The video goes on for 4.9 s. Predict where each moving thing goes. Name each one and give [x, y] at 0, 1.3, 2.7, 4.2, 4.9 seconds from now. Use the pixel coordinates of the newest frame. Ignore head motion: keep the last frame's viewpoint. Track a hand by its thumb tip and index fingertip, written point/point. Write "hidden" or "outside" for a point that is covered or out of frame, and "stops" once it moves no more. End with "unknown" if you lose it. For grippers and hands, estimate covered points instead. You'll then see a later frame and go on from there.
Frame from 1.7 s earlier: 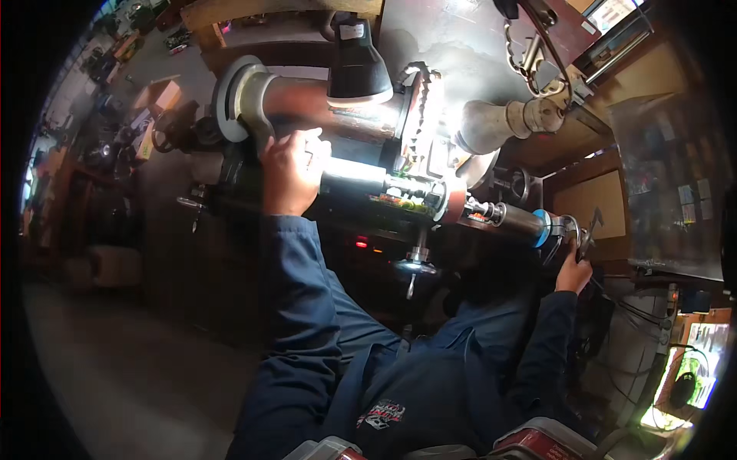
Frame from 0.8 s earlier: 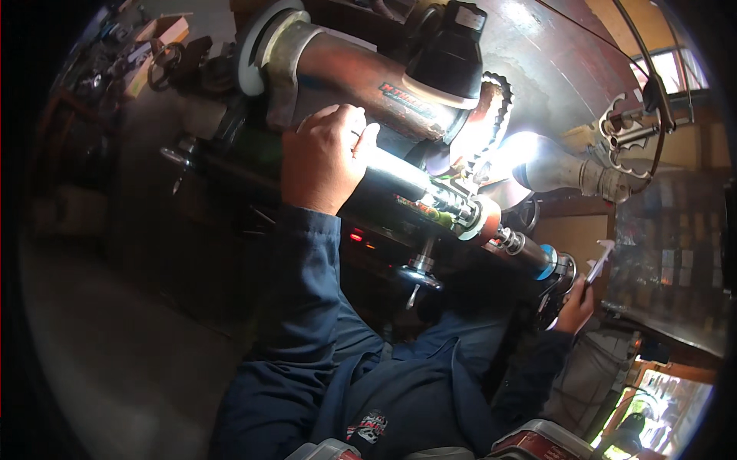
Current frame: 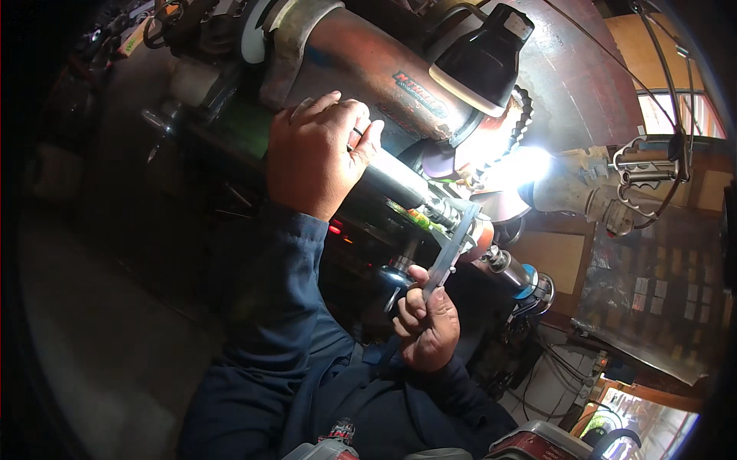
steel vernier caliper: [449, 254] [447, 252] [443, 254] [505, 290] hidden
left hand: [370, 124]/[356, 108] [372, 132]/[360, 121] [371, 131]/[360, 116] [347, 108]/[345, 95] [323, 83]/[328, 78]
right hand: [444, 287]/[414, 268] [451, 274]/[415, 287] [442, 278]/[404, 290] [495, 306]/[491, 284] [507, 359]/[506, 361]

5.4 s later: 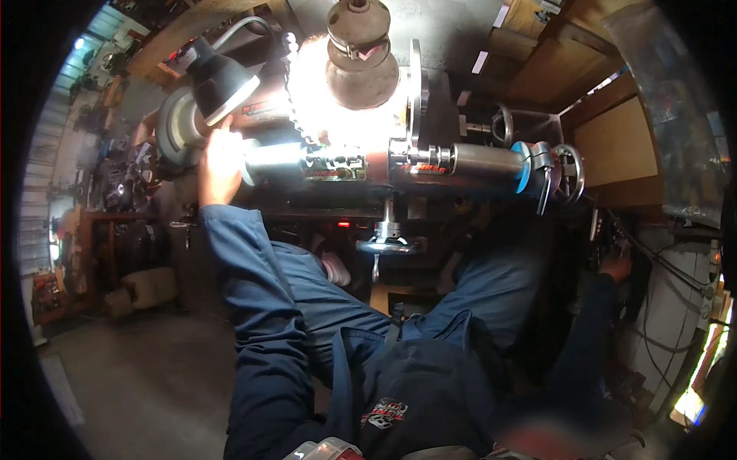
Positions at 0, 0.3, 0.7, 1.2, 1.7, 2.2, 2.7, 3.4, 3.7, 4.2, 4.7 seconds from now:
open-spoked steel spindle handwheel: [567, 174] [567, 174] [567, 174] [567, 174] [567, 174] [567, 174] [567, 174] [589, 173] [592, 174] [593, 164] [600, 166]
left hand: [238, 141]/[236, 132] [253, 125]/[249, 130] [252, 129]/[248, 130] [258, 127]/[252, 128] [257, 127]/[252, 127] [256, 127]/[250, 130] [260, 128]/[257, 115] [259, 122]/[257, 119] [263, 119]/[260, 121] [257, 139]/[245, 127] [267, 135]/[242, 122]
right hand: [617, 249]/[620, 248] [431, 259]/[439, 235] [408, 254]/[395, 228] [395, 250]/[403, 222] [382, 246]/[409, 234] [380, 246]/[408, 236] [432, 250]/[453, 205] [567, 192]/[577, 166] [588, 203]/[606, 187] [589, 143]/[587, 132] [597, 142]/[599, 135]

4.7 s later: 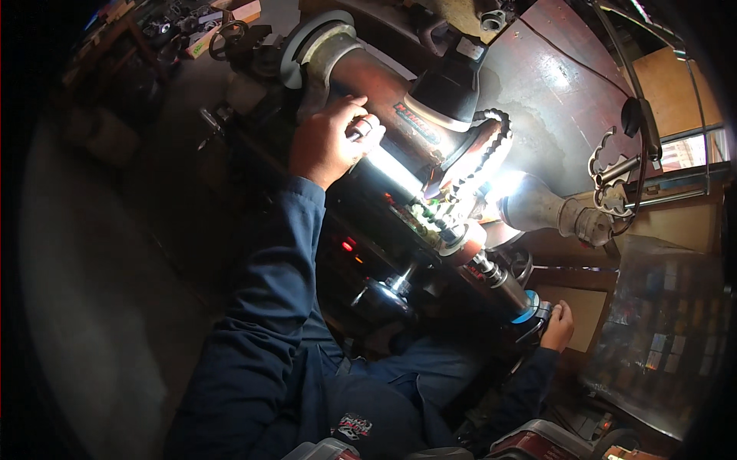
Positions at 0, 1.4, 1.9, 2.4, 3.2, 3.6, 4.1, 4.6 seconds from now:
right hand: [557, 305]/[559, 301] [521, 314]/[537, 302] [556, 305]/[555, 302] [551, 287]/[549, 294] [519, 337]/[530, 325] [519, 327]/[538, 309] [546, 328]/[561, 319] [542, 291]/[536, 296]

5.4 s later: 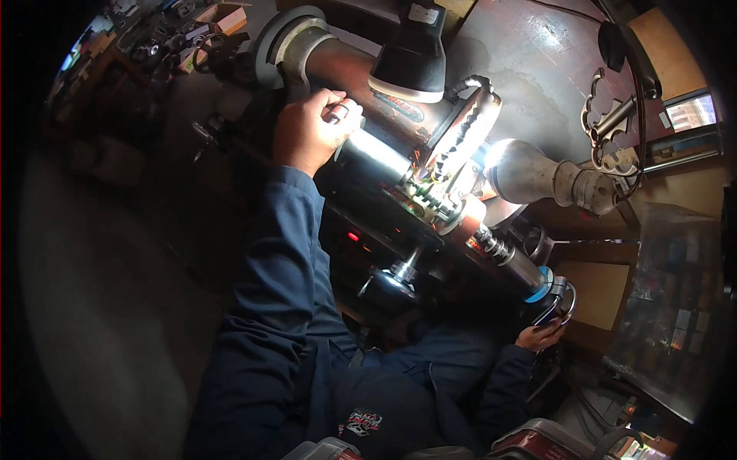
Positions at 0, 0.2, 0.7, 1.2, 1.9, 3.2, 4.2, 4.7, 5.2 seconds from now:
left hand: [353, 116]/[344, 97] [351, 115]/[342, 94] [351, 116]/[341, 99] [357, 115]/[347, 95] [355, 112]/[345, 96] [349, 120]/[341, 96] [337, 108]/[327, 103] stops
right hand: [552, 322]/[563, 316] [549, 324]/[556, 314] [541, 307]/[550, 295] [555, 321]/[571, 309] [558, 259]/[551, 272] [538, 309]/[544, 300] [539, 316]/[548, 293] [530, 314]/[544, 303] [567, 302]/[575, 292]

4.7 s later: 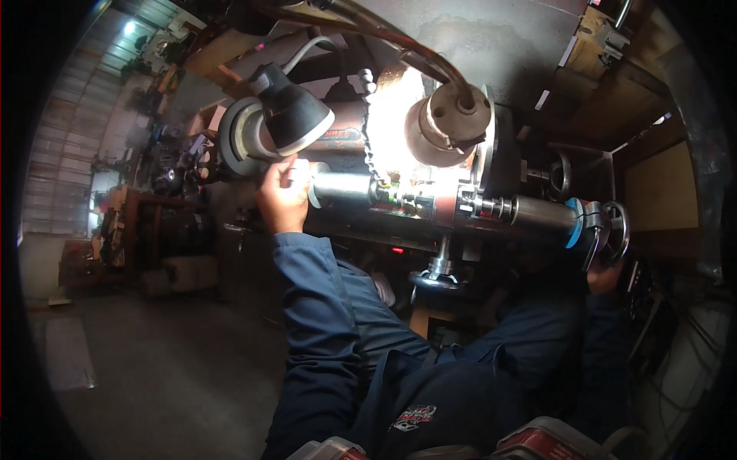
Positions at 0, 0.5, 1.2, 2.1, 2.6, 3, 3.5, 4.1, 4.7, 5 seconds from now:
right hand: [597, 252]/[609, 233] [622, 225]/[628, 209] [620, 241]/[632, 228] [615, 244]/[631, 231] [622, 229]/[629, 211] [621, 215]/[625, 202] [617, 202]/[616, 194] [623, 237]/[631, 218] [602, 248]/[619, 238] [612, 219]/[627, 205]

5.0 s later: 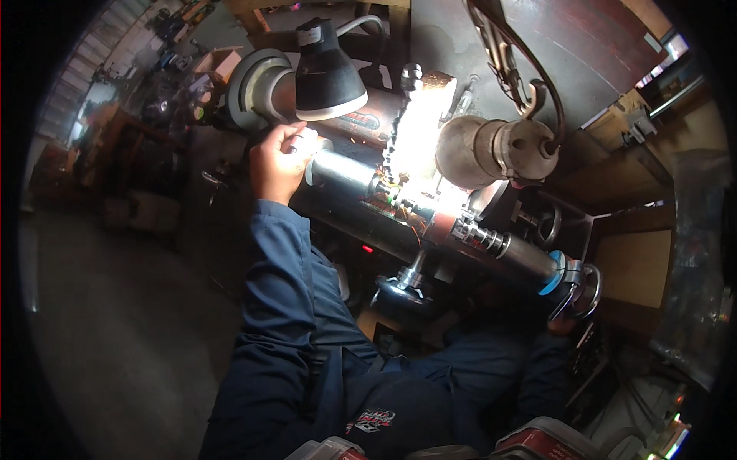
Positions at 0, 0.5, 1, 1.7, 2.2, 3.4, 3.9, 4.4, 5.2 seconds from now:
open-spoked steel spindle handwheel: [587, 291] [589, 289] [592, 288] [588, 288] [589, 285] [591, 289] [603, 286] stops
left hand: [310, 137]/[302, 130] [316, 139]/[306, 126] [321, 140]/[307, 126] [323, 141]/[310, 127] [318, 142]/[306, 130] [320, 138]/[308, 126] stops
right hand: [582, 278]/[600, 271] [579, 250]/[596, 238] [553, 238]/[568, 222] [567, 290]/[583, 266] [572, 279]/[587, 264] [595, 308]/[607, 294] [613, 258]/[609, 257] [620, 289]/[619, 275] [615, 285]/[617, 273]

